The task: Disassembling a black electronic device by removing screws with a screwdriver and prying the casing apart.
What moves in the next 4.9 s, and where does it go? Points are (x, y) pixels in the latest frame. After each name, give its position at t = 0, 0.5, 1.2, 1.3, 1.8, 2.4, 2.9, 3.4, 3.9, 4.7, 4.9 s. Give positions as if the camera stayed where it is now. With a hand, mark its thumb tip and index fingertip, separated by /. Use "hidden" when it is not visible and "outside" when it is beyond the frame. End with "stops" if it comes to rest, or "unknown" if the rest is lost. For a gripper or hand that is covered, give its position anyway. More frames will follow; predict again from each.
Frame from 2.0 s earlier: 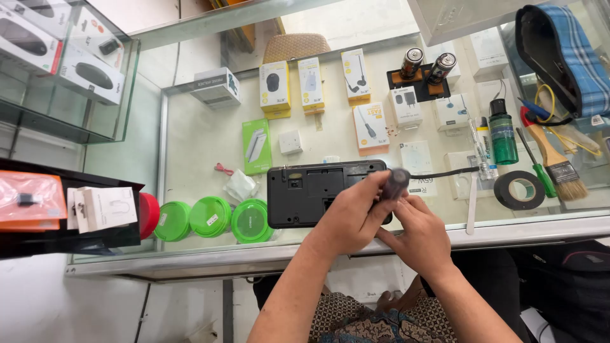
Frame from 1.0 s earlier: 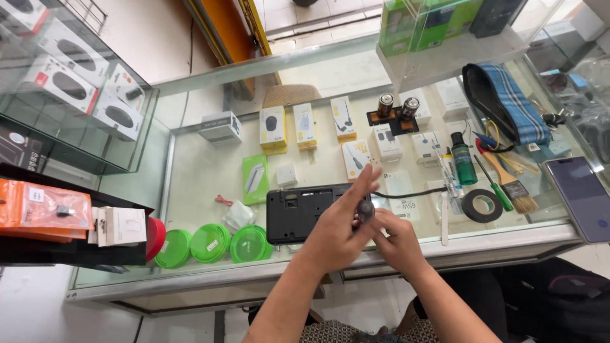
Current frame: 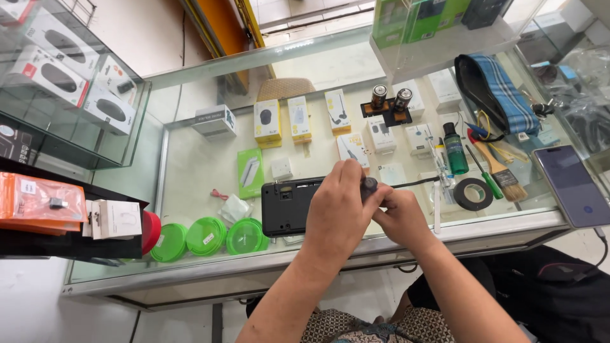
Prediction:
gray-handled screwdriver: (369, 187) (376, 195) (374, 195) (374, 195) (374, 195) (341, 195) (349, 186) (353, 198) (361, 180) (359, 191) (359, 194)
black radio back cover with strap: (307, 206) (307, 206) (307, 206) (307, 206) (307, 206) (308, 202) (308, 204) (310, 202) (317, 201) (331, 201) (332, 199)
black radio body with circuit board: (307, 209) (307, 209) (307, 209) (307, 209) (307, 209) (308, 205) (308, 207) (311, 204) (317, 204) (331, 203) (332, 201)
left hand: (387, 187)/(362, 180) (383, 199)/(376, 187) (371, 203)/(387, 177) (366, 196)/(380, 181) (374, 203)/(381, 180) (344, 200)/(347, 166) (362, 184)/(365, 169) (365, 176)/(372, 193) (357, 150)/(376, 161) (398, 220)/(400, 207) (391, 216)/(386, 211)
right hand: (365, 204)/(376, 211) (366, 210)/(365, 205) (376, 204)/(371, 209) (373, 202)/(356, 201) (349, 231)/(370, 217) (344, 243)/(368, 187) (348, 239)/(354, 180) (346, 235)/(357, 190) (387, 177)/(371, 180) (382, 195)/(376, 185) (380, 200)/(379, 185)

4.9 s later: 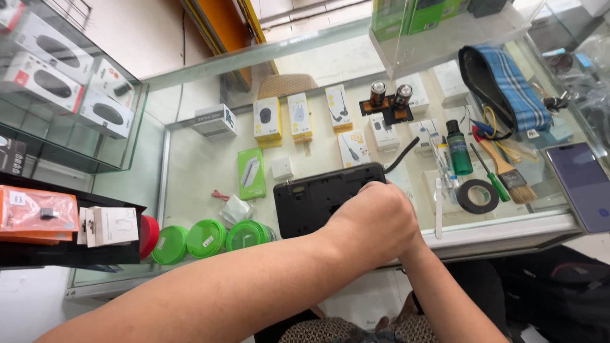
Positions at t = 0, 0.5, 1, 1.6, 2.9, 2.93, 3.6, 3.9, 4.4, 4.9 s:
black radio back cover with strap: (330, 200) (338, 196) (338, 195) (325, 194) (329, 190) (328, 191) (327, 189) (320, 185) (311, 201) (319, 210)
black radio body with circuit board: (330, 203) (338, 199) (337, 198) (325, 197) (329, 193) (328, 194) (327, 192) (317, 189) (307, 205) (317, 214)
left hand: (389, 219)/(384, 214) (336, 205)/(330, 199) (336, 199)/(333, 197) (385, 209)/(381, 210) (390, 207)/(389, 203) (392, 207)/(390, 203) (401, 195)/(397, 195) (412, 192)/(402, 168) (396, 196)/(386, 183) (392, 201)/(394, 182)
right hand: (381, 199)/(380, 183) (384, 186)/(373, 174) (385, 185)/(373, 173) (387, 185)/(376, 174) (395, 204)/(388, 192) (394, 204)/(387, 192) (396, 205)/(390, 192) (397, 202)/(391, 189) (395, 183)/(388, 167) (403, 190)/(396, 174)

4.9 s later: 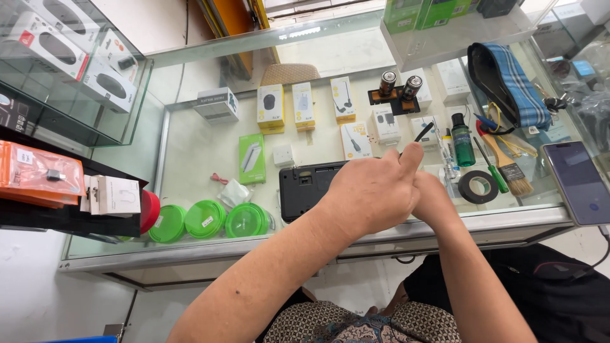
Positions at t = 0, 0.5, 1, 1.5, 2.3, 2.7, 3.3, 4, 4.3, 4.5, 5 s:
left hand: (406, 185)/(408, 168) (432, 181)/(437, 142) (416, 166)/(430, 147) (408, 157)/(434, 146) (425, 182)/(415, 149) (417, 173)/(399, 157) (423, 175)/(430, 147) (419, 177)/(418, 158) (412, 164)/(430, 144) (425, 179)/(418, 160) (424, 183)/(409, 161)
right hand: (412, 179)/(405, 163) (397, 186)/(401, 185) (401, 185)/(399, 176) (399, 192)/(394, 181) (386, 191)/(398, 178) (386, 189)/(399, 170) (399, 183)/(397, 186) (405, 184)/(389, 175) (399, 183)/(393, 187) (391, 194)/(393, 181) (384, 204)/(394, 174)

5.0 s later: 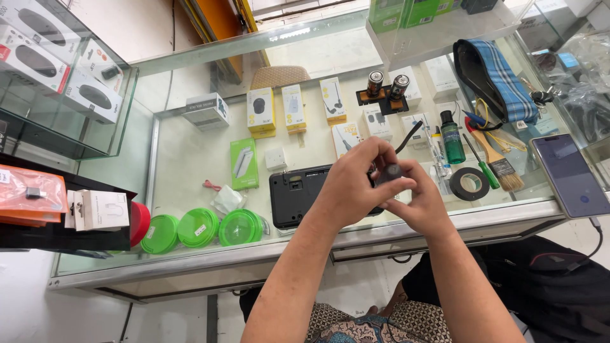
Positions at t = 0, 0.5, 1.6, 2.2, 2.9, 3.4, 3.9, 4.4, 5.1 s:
gray-handled screwdriver: (390, 174) (386, 174) (389, 177) (383, 173) (314, 201) (303, 197) (227, 208) (237, 212) (233, 215)
black radio back cover with strap: (322, 194) (322, 194) (322, 194) (322, 194) (325, 191) (323, 192) (323, 192) (323, 193) (323, 168)
black radio body with circuit board: (322, 197) (322, 197) (322, 197) (322, 197) (324, 190) (302, 199) stops
left hand: (410, 183)/(395, 161) (413, 183)/(392, 163) (411, 177)/(388, 158) (401, 185)/(392, 142) (292, 194)/(290, 178) (285, 194)/(282, 181) (195, 216)/(200, 213) (204, 219)/(211, 215) (199, 223)/(207, 216)
right hand: (373, 204)/(382, 174) (376, 195)/(385, 174) (381, 191)/(387, 190) (376, 188)/(375, 177) (369, 199)/(362, 187) (345, 210)/(337, 182) (365, 207)/(371, 161) (346, 228)/(329, 164) (349, 201)/(344, 144)

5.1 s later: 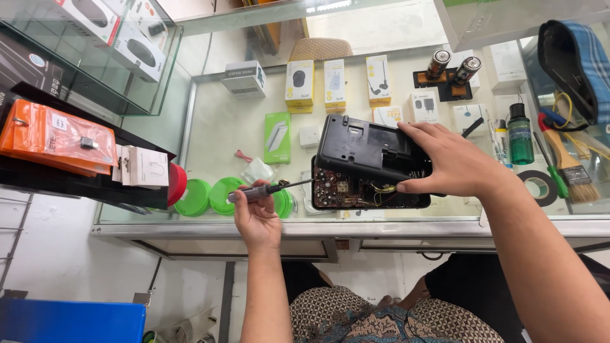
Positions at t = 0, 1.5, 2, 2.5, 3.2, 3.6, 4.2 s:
black radio back cover with strap: (376, 152) (379, 172) (376, 140) (370, 175) (369, 181) (370, 180) (370, 158)
right hand: (401, 191)/(400, 129) (398, 216)/(413, 133) (393, 189)/(419, 112) (389, 216)/(402, 133) (391, 219)/(402, 147) (394, 221)/(400, 142) (394, 192)/(408, 107)

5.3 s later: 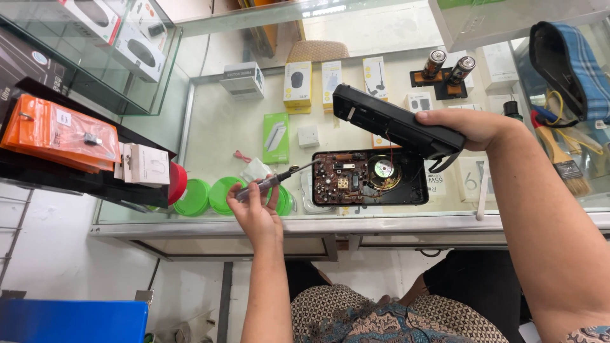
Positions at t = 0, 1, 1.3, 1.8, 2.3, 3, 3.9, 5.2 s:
gray-handled screwdriver: (274, 181) (285, 188) (284, 181) (283, 174) (281, 176) (283, 174) (284, 174) (279, 177)
black radio back cover with strap: (398, 124) (405, 123) (415, 129) (422, 124) (413, 126) (376, 122) (375, 121) (364, 160)
left hand: (252, 185)/(240, 186) (281, 203)/(268, 195) (279, 197)/(266, 193) (279, 192)/(266, 186) (278, 193)/(263, 186) (273, 196)/(264, 189) (271, 197)/(264, 191) (315, 210)/(316, 200)
right hand: (419, 116)/(408, 140) (423, 117)/(408, 136) (438, 132)/(416, 131) (446, 119)/(429, 144) (429, 115)/(415, 137) (389, 117)/(383, 113) (394, 110)/(389, 115) (358, 204)/(357, 194)

